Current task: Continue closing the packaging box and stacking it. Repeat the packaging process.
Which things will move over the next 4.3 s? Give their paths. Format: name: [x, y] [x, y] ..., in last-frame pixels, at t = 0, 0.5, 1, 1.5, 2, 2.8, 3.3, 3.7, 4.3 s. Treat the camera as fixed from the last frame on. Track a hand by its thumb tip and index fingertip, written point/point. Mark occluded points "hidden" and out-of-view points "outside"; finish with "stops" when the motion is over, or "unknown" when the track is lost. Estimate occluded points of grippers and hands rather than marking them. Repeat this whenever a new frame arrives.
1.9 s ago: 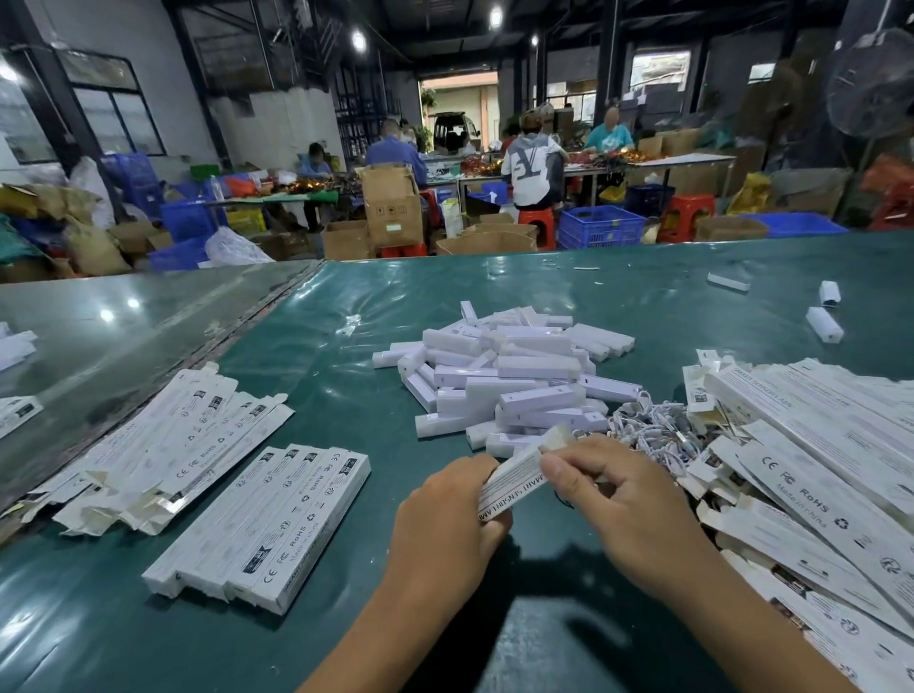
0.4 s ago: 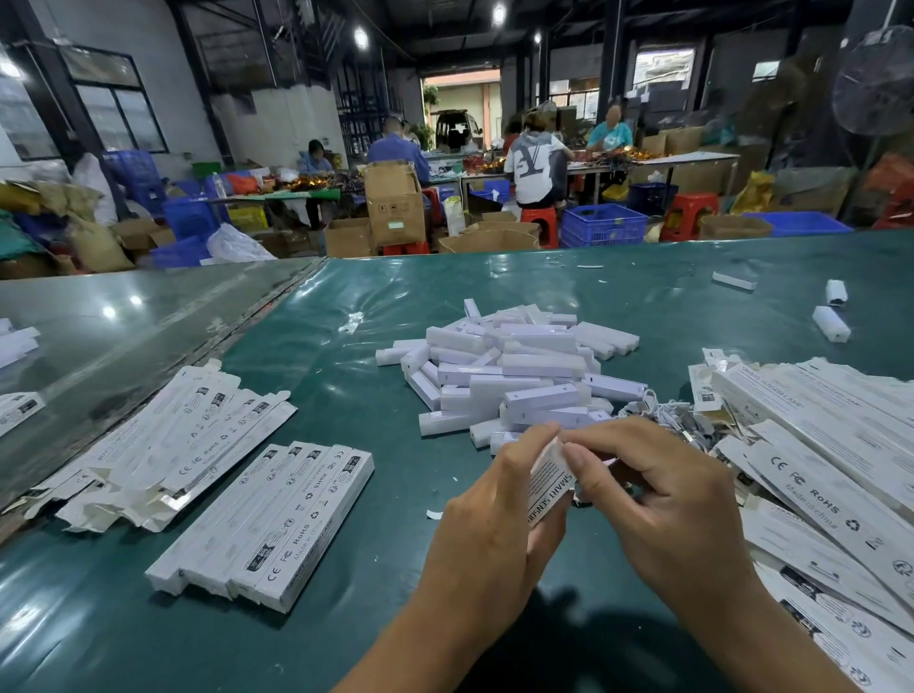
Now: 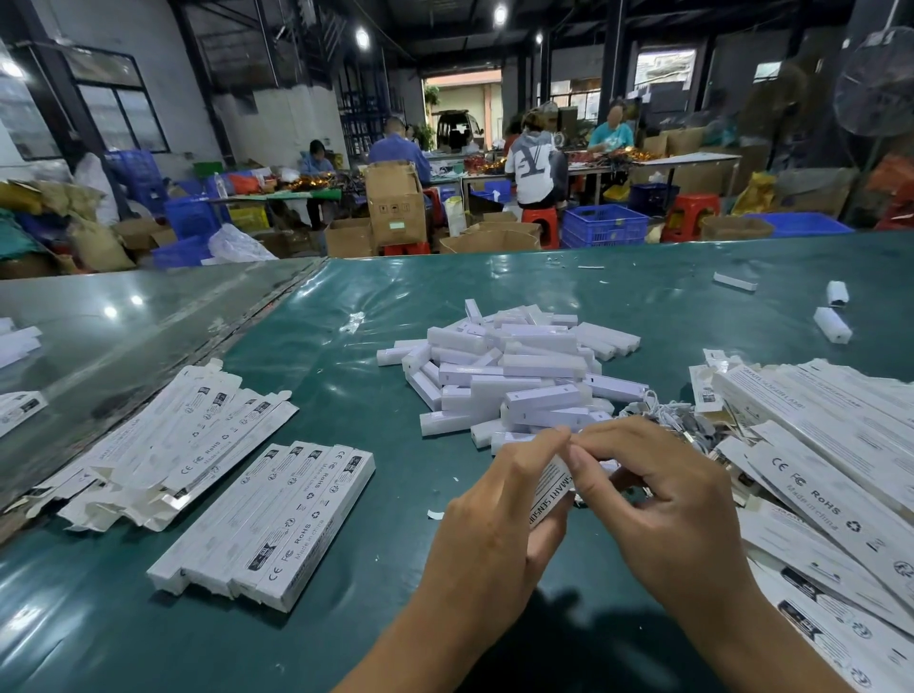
white printed packaging box: [550, 487] [544, 497] [564, 485] [556, 515] [378, 516] [349, 527] stops
white printed packaging box: [843, 647] [843, 647] [843, 647] [843, 647] [843, 647] outside [716, 591] [570, 431] [538, 474]
left hand: [572, 502]/[570, 432] [576, 517]/[557, 453] [495, 434]/[507, 435] [563, 552]/[543, 499] [396, 512]/[364, 494] [494, 489]/[465, 497] [565, 523]/[546, 512] [562, 489]/[589, 439] [543, 486]/[549, 448]
right hand: [575, 447]/[560, 444] [565, 461]/[565, 448] [624, 420]/[579, 418] [588, 444]/[562, 471] [603, 420]/[577, 452] [792, 605]/[820, 559] [653, 546]/[655, 518] [575, 443]/[582, 404] [601, 452]/[600, 427]

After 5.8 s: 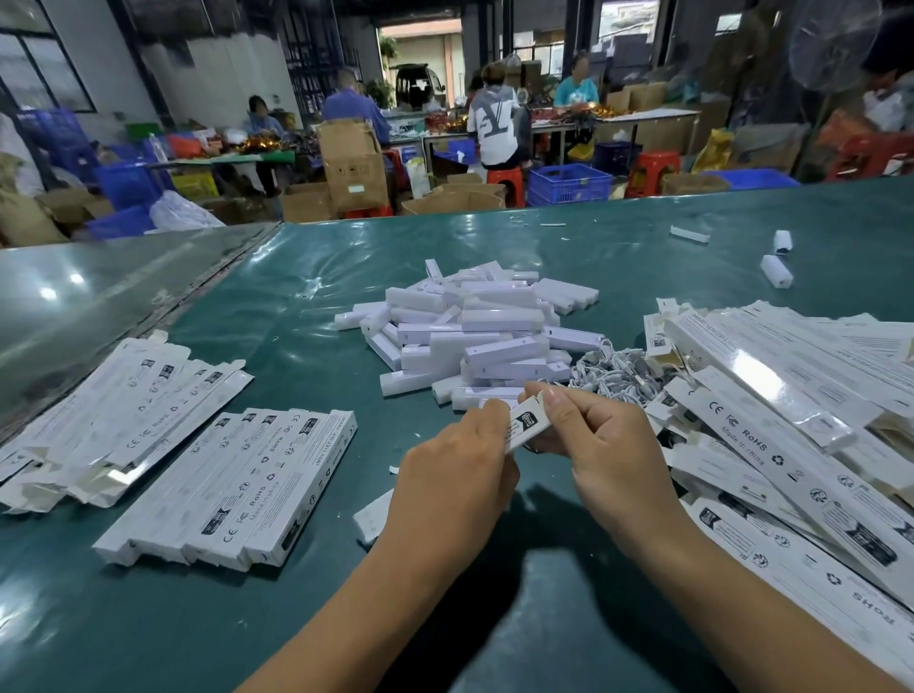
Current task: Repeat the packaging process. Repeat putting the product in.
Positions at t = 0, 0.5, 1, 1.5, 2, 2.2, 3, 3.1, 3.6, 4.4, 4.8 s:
white printed packaging box: [457, 464] [441, 502] [432, 497] [467, 418] [428, 412] [435, 418] [456, 429] [452, 427] [455, 433] [445, 417] [447, 416]
white plastic lamp bar: [520, 411] [520, 411] [520, 411] [523, 409] [526, 408] [545, 358] [579, 355] [562, 365] [546, 378] hidden hidden
coiled white data cable: [536, 439] [536, 439] [536, 439] [536, 439] [536, 439] [536, 439] [536, 439] [536, 439] [536, 439] [532, 431] [501, 432]
left hand: [507, 443]/[499, 427] [533, 470]/[533, 434] [524, 471]/[528, 436] [483, 382]/[480, 362] [479, 370]/[458, 387] [489, 386]/[472, 394] [498, 423]/[471, 417] [499, 422]/[470, 423] [508, 425]/[480, 414] [489, 390]/[475, 411] [493, 402]/[495, 411]
right hand: [540, 388]/[516, 392] [525, 403]/[506, 370] [525, 401]/[500, 375] [544, 405]/[514, 408] [552, 405]/[564, 389] [571, 360]/[575, 356] [598, 336]/[599, 340] [578, 346]/[584, 347] [599, 329]/[573, 316] [526, 425]/[532, 427] [502, 440]/[492, 409]

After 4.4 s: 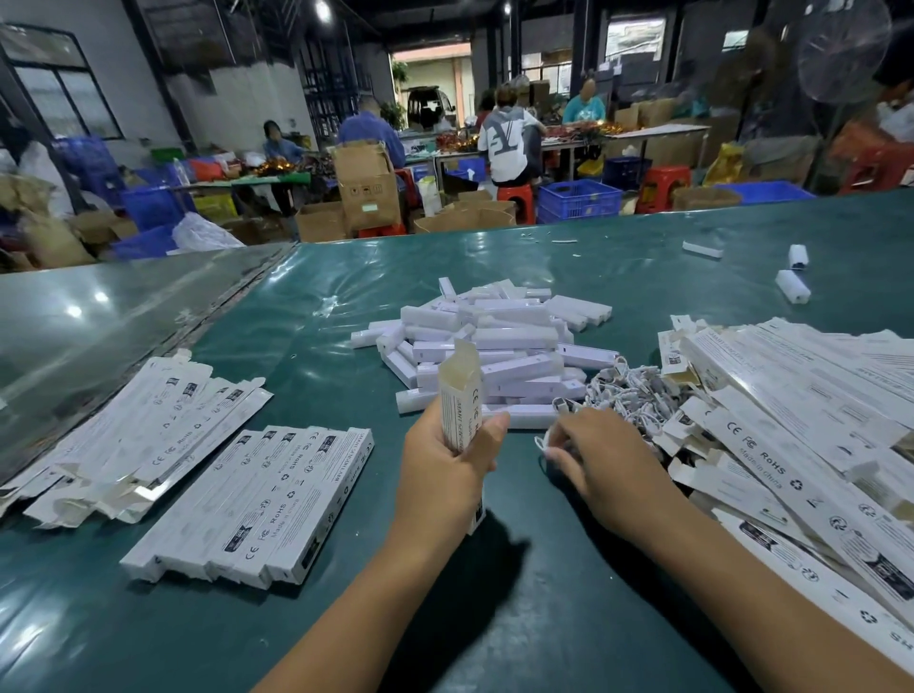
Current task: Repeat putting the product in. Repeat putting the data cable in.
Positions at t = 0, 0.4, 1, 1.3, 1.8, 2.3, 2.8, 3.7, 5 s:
white printed packaging box: [463, 436] [463, 435] [459, 417] [486, 444] [497, 449] [497, 434] [514, 440] [528, 457] [547, 444]
coiled white data cable: [548, 450] [518, 452] [539, 425] [567, 392] [547, 402] hidden hidden hidden hidden
left hand: [506, 409]/[492, 431] [510, 421]/[512, 430] [519, 420]/[496, 413] [522, 445]/[486, 459] [532, 449]/[506, 454] [548, 428]/[539, 417] [546, 439]/[518, 370] [573, 454]/[521, 396] [522, 419]/[514, 431]
right hand: [542, 443]/[548, 446] [519, 459]/[509, 428] [537, 432]/[535, 424] [566, 398]/[561, 387] [537, 410]/[543, 410] [553, 414]/[532, 388] [575, 395]/[545, 390] [554, 400]/[541, 399] [597, 397]/[564, 409]

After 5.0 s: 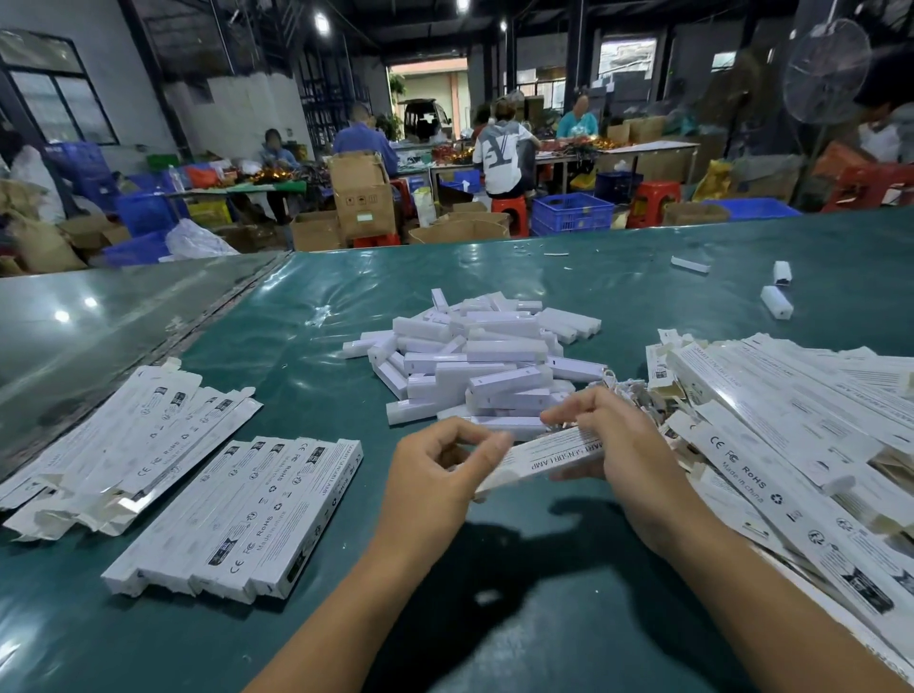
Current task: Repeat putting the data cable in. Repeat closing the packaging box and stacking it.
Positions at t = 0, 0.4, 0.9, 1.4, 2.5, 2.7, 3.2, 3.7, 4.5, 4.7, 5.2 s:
white printed packaging box: [531, 459] [536, 480] [360, 531] [334, 522] stops
white printed packaging box: [787, 509] [787, 509] [787, 509] [790, 511] [500, 447] [497, 448] [497, 457] [506, 458] [493, 464] [493, 464] [467, 523]
left hand: [509, 433]/[501, 444] [518, 456]/[506, 446] [390, 494]/[353, 468] [484, 483]/[455, 485] [516, 472]/[532, 404] [520, 471]/[512, 436] [528, 465]/[500, 454] [539, 468]/[515, 450] [527, 464]/[506, 437] [526, 467]/[504, 438] [545, 497]/[535, 458]
right hand: [583, 411]/[551, 423] [565, 422]/[547, 449] [546, 416]/[544, 430] [662, 436]/[722, 392] [543, 407]/[549, 406] [558, 405]/[547, 400] [542, 411]/[535, 420] [549, 411]/[557, 391] [541, 418]/[518, 394] [543, 416]/[519, 391] [531, 437]/[507, 394]

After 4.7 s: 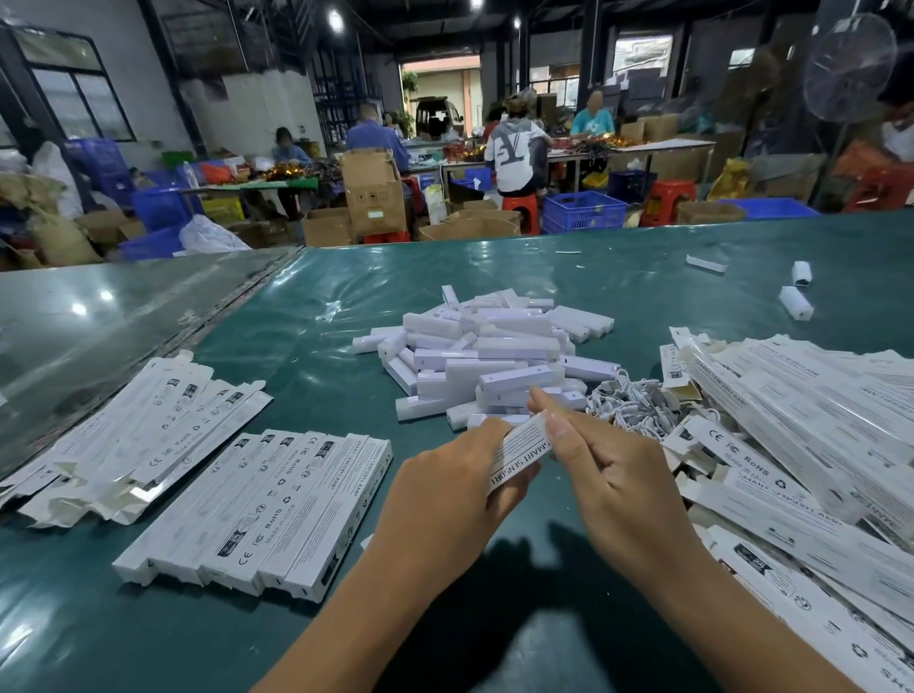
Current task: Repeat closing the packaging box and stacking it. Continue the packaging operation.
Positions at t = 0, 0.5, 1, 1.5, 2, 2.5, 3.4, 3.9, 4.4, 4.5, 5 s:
white printed packaging box: [507, 460] [479, 520] [470, 451] [457, 426] [498, 447] [494, 450] [493, 460] [453, 446] [461, 439] [455, 439] [436, 462]
white plastic lamp bar: [511, 427] [511, 427] [511, 427] [513, 411] [600, 376] [596, 392] [543, 425] hidden hidden hidden hidden
coiled white data cable: hidden hidden hidden hidden hidden hidden hidden [595, 434] [522, 425] [512, 436] [559, 432]
left hand: [537, 465]/[515, 435] [557, 497]/[546, 457] [500, 414]/[497, 398] [506, 426]/[499, 435] [522, 448]/[498, 447] [528, 451]/[500, 446] [537, 455]/[503, 460] [508, 414]/[490, 428] [510, 422]/[502, 428] [502, 421]/[500, 430] [474, 437]/[473, 443]
right hand: [556, 413]/[531, 387] [543, 435]/[519, 390] [546, 442]/[521, 450] [517, 407]/[527, 400] [611, 355]/[623, 355] [606, 368]/[621, 376] [561, 372]/[530, 337] [575, 446]/[609, 444] [530, 444]/[544, 453] [522, 459]/[530, 460] [566, 430]/[560, 418]

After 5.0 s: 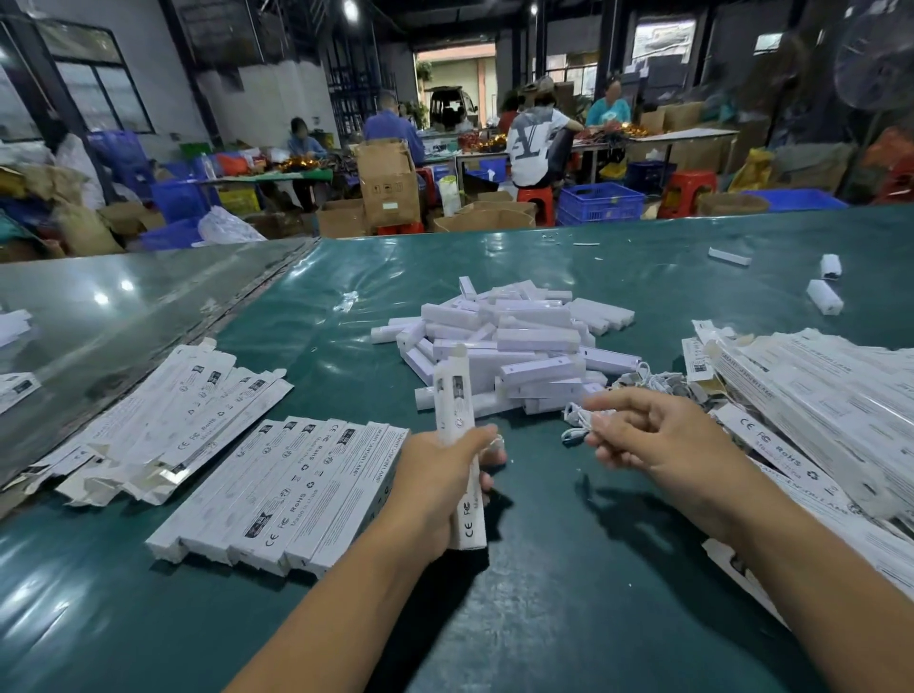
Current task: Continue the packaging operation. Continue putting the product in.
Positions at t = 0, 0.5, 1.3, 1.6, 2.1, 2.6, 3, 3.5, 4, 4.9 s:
white printed packaging box: [460, 450] [487, 432] [509, 446] [511, 438] [517, 416] [517, 427] [531, 431] [538, 437] [541, 439] [544, 462]
coiled white data cable: [581, 423] [539, 444] [577, 414] hidden hidden hidden hidden hidden hidden hidden
left hand: [495, 427]/[493, 433] [532, 426]/[527, 431] [526, 446]/[508, 441] [531, 451]/[509, 450] [551, 441]/[531, 413] [543, 434]/[530, 371] [561, 435]/[551, 398] [555, 446]/[550, 393] [563, 458]/[559, 387] [565, 488]/[548, 424]
right hand: [589, 421]/[582, 409] [544, 459]/[528, 402] [583, 414]/[574, 406] [575, 405]/[553, 399] [589, 400]/[573, 379] [569, 423]/[542, 395] [589, 393]/[571, 362] [574, 405]/[548, 401] [565, 411]/[550, 404] [570, 406]/[566, 412]

